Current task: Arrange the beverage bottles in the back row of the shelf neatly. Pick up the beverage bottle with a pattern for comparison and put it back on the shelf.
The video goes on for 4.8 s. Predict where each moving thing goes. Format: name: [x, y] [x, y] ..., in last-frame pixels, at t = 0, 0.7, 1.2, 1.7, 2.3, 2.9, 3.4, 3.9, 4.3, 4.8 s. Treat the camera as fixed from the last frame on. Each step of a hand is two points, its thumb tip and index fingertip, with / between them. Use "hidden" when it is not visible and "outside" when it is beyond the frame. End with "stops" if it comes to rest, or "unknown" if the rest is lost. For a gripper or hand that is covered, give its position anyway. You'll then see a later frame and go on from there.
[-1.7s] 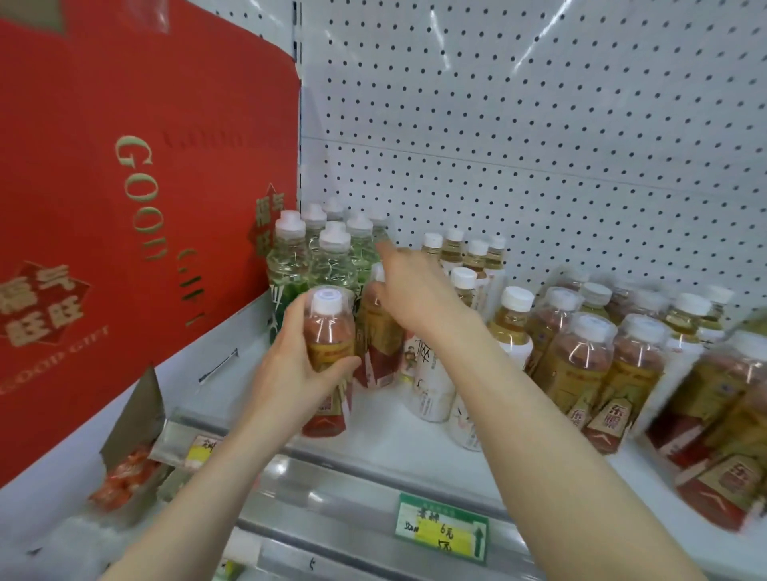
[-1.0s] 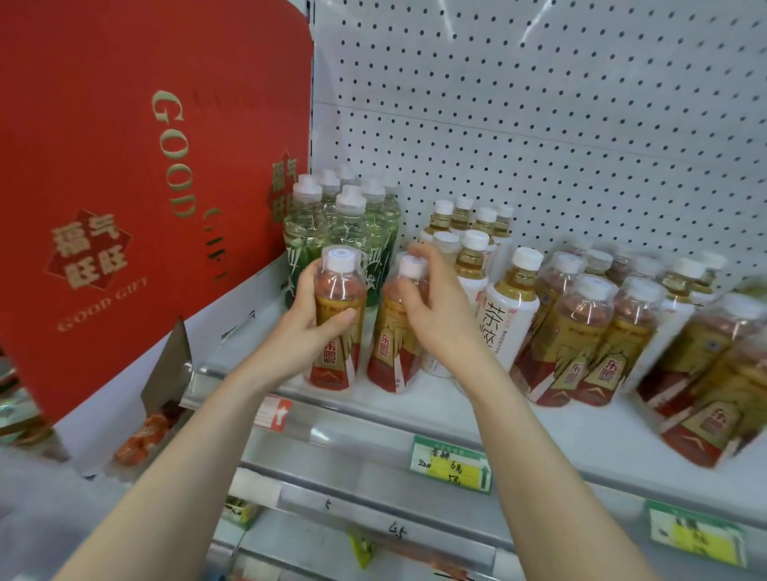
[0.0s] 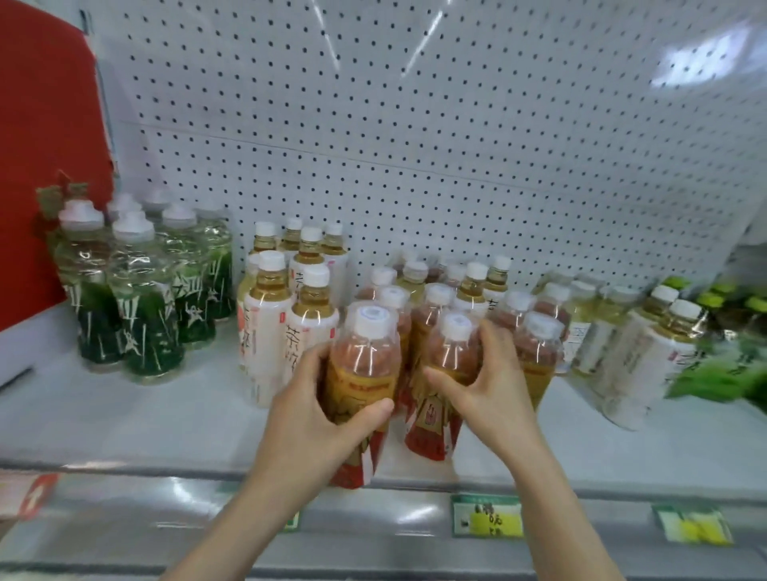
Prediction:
amber energy drink bottle: [361, 393] [399, 379] stops
grapefruit-pattern tea bottle: [412, 290] [412, 290] [411, 290] [481, 186] [464, 224] [377, 268] [194, 379] [167, 392] [171, 401] [238, 379]
white-label tea bottle with leaf print: [470, 300] [470, 300] [470, 300] [470, 300] [467, 316] [547, 181] [340, 379] [295, 359] [302, 344] [304, 334]
left hand: [396, 405]/[356, 350] [431, 370]/[378, 304] [436, 340]/[425, 303] [468, 242]/[431, 200] [471, 219]/[451, 225] [388, 267]/[366, 252] [207, 384]/[201, 345] [192, 403]/[184, 362] [186, 418]/[194, 365] [223, 352]/[231, 313]
right hand: [421, 370]/[459, 315] [476, 256]/[473, 234] [410, 278]/[410, 271] [520, 105]/[499, 121] [462, 293]/[469, 292] [602, 56]/[579, 85] [331, 271]/[325, 277] [288, 296]/[299, 281] [294, 288]/[316, 262] [233, 352]/[277, 309]

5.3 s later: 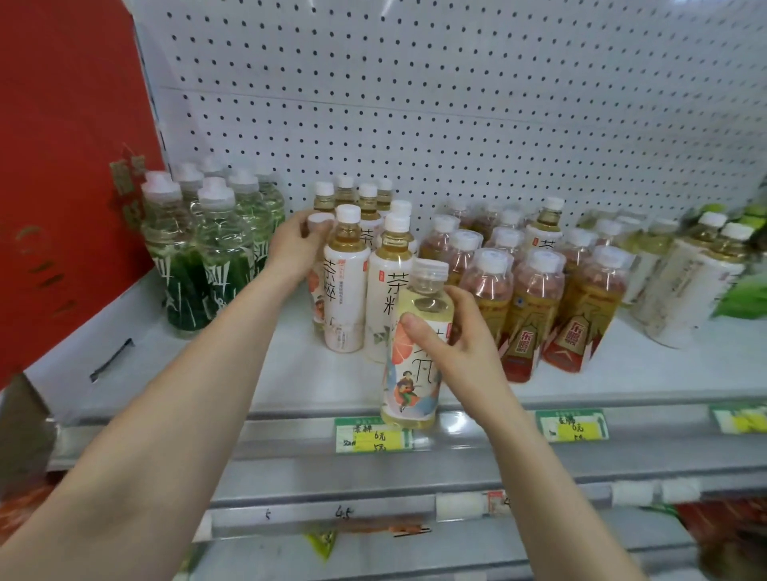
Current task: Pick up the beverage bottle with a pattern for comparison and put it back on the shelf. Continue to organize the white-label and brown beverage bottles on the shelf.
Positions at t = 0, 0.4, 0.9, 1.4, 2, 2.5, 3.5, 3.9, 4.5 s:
grapefruit-pattern tea bottle: [418, 345] [410, 339] [439, 357] [664, 372] outside outside outside [689, 297] [688, 298]
grapefruit-pattern tea bottle: [319, 270] [300, 318] [301, 320] [597, 345] outside [671, 296] [653, 259] stops
white-label tea bottle: [699, 287] [699, 287] [699, 287] [699, 287] [699, 287] [699, 287] [665, 299] [657, 301] [654, 301]
left hand: [329, 219]/[325, 213] [300, 247]/[303, 242] [319, 324]/[291, 284] [629, 347]/[575, 302] outside/[754, 295] [705, 292]/[657, 264] [720, 289]/[678, 247] [707, 296]/[683, 256] [709, 296]/[672, 256]
right hand: [406, 321]/[429, 287] [399, 309]/[420, 283] [433, 323]/[459, 286] [684, 339]/[702, 304] outside outside outside [703, 288]/[702, 247] [707, 248]/[702, 235]

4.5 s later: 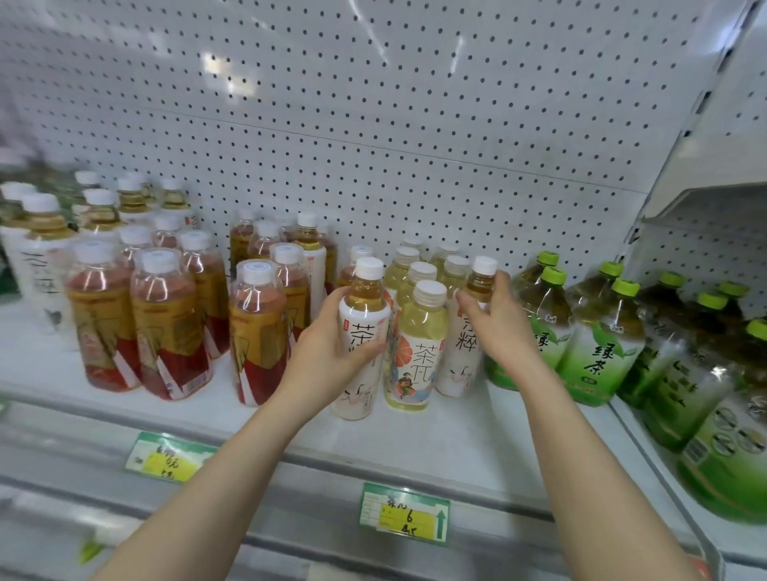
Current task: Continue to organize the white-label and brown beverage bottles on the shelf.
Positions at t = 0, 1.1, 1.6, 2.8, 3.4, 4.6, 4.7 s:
white-label tea bottle: [361, 341] outside outside [7, 289] stops
white-label tea bottle: [466, 329] [37, 341] outside [28, 287] stops
white-label tea bottle: [31, 253] [31, 253] [31, 253] [45, 222] [9, 211] outside outside
white-label tea bottle: [109, 196] [109, 196] [109, 196] [109, 196] [109, 196] [59, 179] [39, 171]
left hand: [386, 341]/[360, 287] outside outside [54, 204]/[73, 178] [54, 191]/[69, 174] [90, 164]/[110, 165] [68, 157]/[90, 164]
right hand: [457, 291]/[476, 279] outside/[30, 272] outside [89, 203]/[93, 193] [72, 198]/[111, 196] [115, 174]/[117, 171] [73, 174]/[87, 175]

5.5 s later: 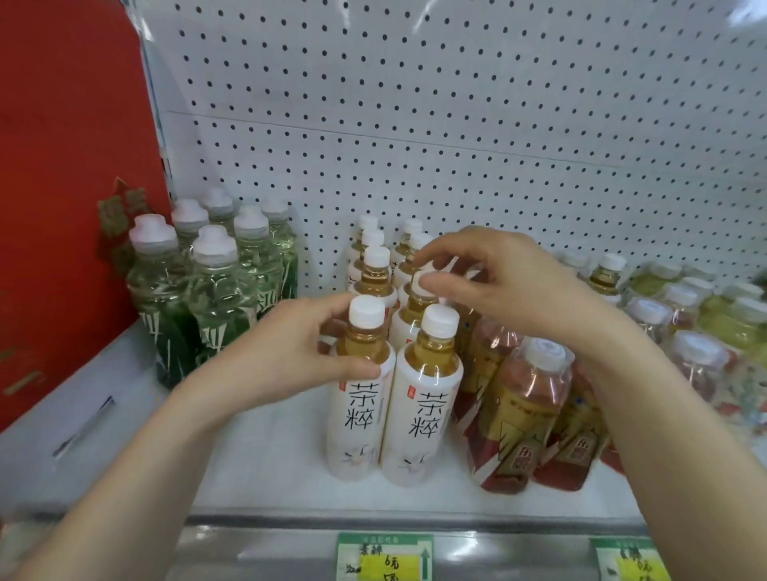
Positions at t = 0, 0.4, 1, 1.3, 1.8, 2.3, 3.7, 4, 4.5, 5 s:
white-label tea bottle with leaf print: [413, 314] [413, 314] [408, 372] [411, 365] [410, 297] stops
white-label tea bottle: [360, 389] [357, 351] [371, 316] stops
white-label tea bottle: [422, 395] [420, 398] [347, 389] [346, 397] [357, 396] stops
white-label tea bottle: [604, 281] [604, 281] [604, 281] [604, 281] [591, 305] [646, 237] [431, 403] stops
amber energy drink bottle: hidden hidden hidden hidden [481, 299] [481, 299] [481, 299] [481, 299] [491, 301] [557, 315]
amber energy drink bottle: hidden hidden hidden hidden [582, 298] [582, 298] [582, 298] [582, 298] [571, 314] [601, 295]
left hand: [386, 374]/[400, 316] [374, 317]/[375, 278] [375, 400]/[342, 327] [380, 409]/[336, 325] [591, 385]/[576, 328] [587, 372]/[563, 322] [457, 306]/[469, 237] [537, 259]/[538, 227] [501, 293]/[499, 271] [564, 281]/[560, 263]
right hand: [420, 278]/[411, 267] [410, 344]/[423, 324] [390, 296]/[397, 281] [418, 320]/[421, 312] [610, 272]/[626, 246] [683, 174]/[701, 161] [587, 273]/[586, 237] [618, 269]/[604, 250] [572, 285]/[554, 262] [604, 283]/[588, 264]

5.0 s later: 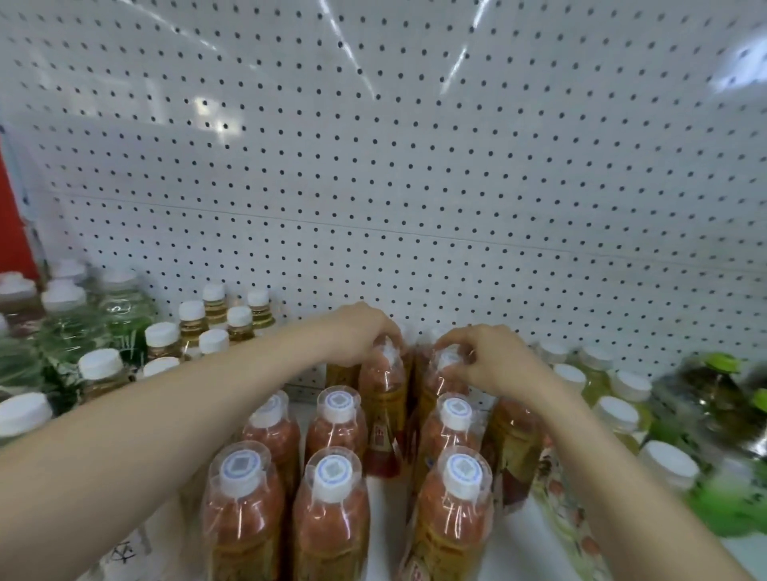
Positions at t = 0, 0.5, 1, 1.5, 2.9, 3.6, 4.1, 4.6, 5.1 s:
amber energy drink bottle: [243, 527] [243, 527] [243, 527] [243, 527] outside [290, 527] [301, 502] stops
amber energy drink bottle: [331, 527] [331, 527] [331, 527] [331, 527] [318, 568] [361, 528] [363, 515] [353, 504] [353, 504]
white-label tea bottle: [48, 499] [48, 499] [48, 499] [48, 499] [48, 499] [48, 499] [48, 499] [41, 502] [32, 504]
amber energy drink bottle: [337, 429] [337, 429] [337, 415] [298, 421] [351, 462] hidden hidden hidden hidden
amber energy drink bottle: [448, 521] [448, 521] [448, 521] [448, 521] [430, 506] [432, 465] stops
amber energy drink bottle: [442, 383] [436, 387] [371, 406] [371, 406] hidden hidden hidden hidden hidden
left hand: [390, 366]/[402, 343] [375, 364]/[391, 333] [285, 400]/[299, 390] [291, 390]/[301, 383] [343, 530]/[362, 442] [298, 466]/[309, 402] [309, 455]/[304, 392] [51, 507]/[15, 429] [35, 525]/[38, 406]
right hand: [440, 370]/[432, 346] [437, 363]/[434, 338] [338, 394]/[327, 359] [372, 349]/[360, 321] [438, 482]/[421, 416] [339, 506]/[362, 409] [351, 497]/[362, 403] [69, 526]/[136, 408] [70, 485]/[111, 440]

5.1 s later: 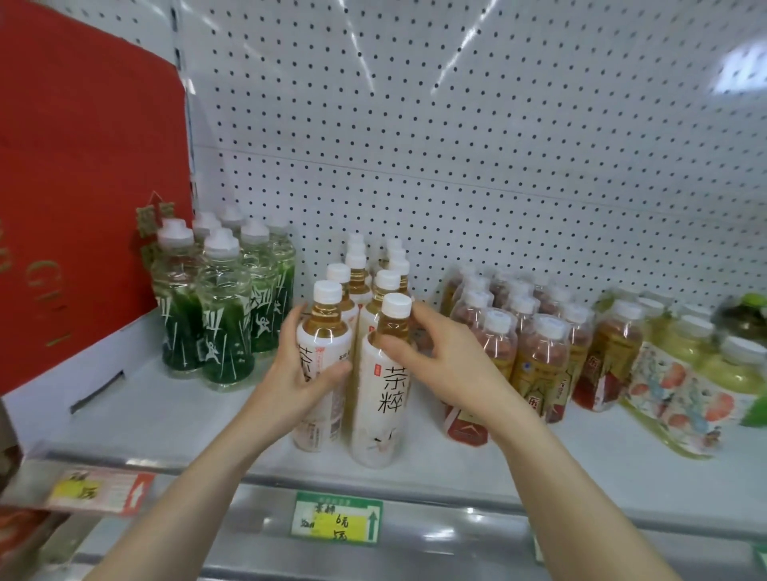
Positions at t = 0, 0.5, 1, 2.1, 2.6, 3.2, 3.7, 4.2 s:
amber energy drink bottle: [538, 371] [538, 371] [538, 371] [561, 386] [569, 388] [556, 388] [559, 388] [576, 381]
white-label tea bottle: [321, 365] [339, 372] [347, 370] [424, 381] [424, 381] [424, 381] [424, 381] hidden
white-label tea bottle: [383, 381] [390, 376] [397, 377] [395, 370] [395, 370] [395, 370] [395, 370] hidden
amber energy drink bottle: [609, 356] [609, 356] [609, 356] [610, 360] [586, 391] [592, 391] [589, 388] [605, 372]
left hand: [358, 366]/[312, 298] [367, 367]/[338, 314] [381, 368]/[336, 312] [584, 345]/[566, 308] [598, 344]/[553, 317] [578, 346]/[549, 314] [583, 345]/[543, 322] [704, 347]/[696, 315]
right hand: [379, 339]/[383, 317] [385, 330]/[391, 312] [395, 332]/[399, 313] [619, 314]/[622, 305] [586, 336]/[585, 313] [591, 352]/[600, 321] [585, 354]/[593, 315] [728, 377]/[742, 331]

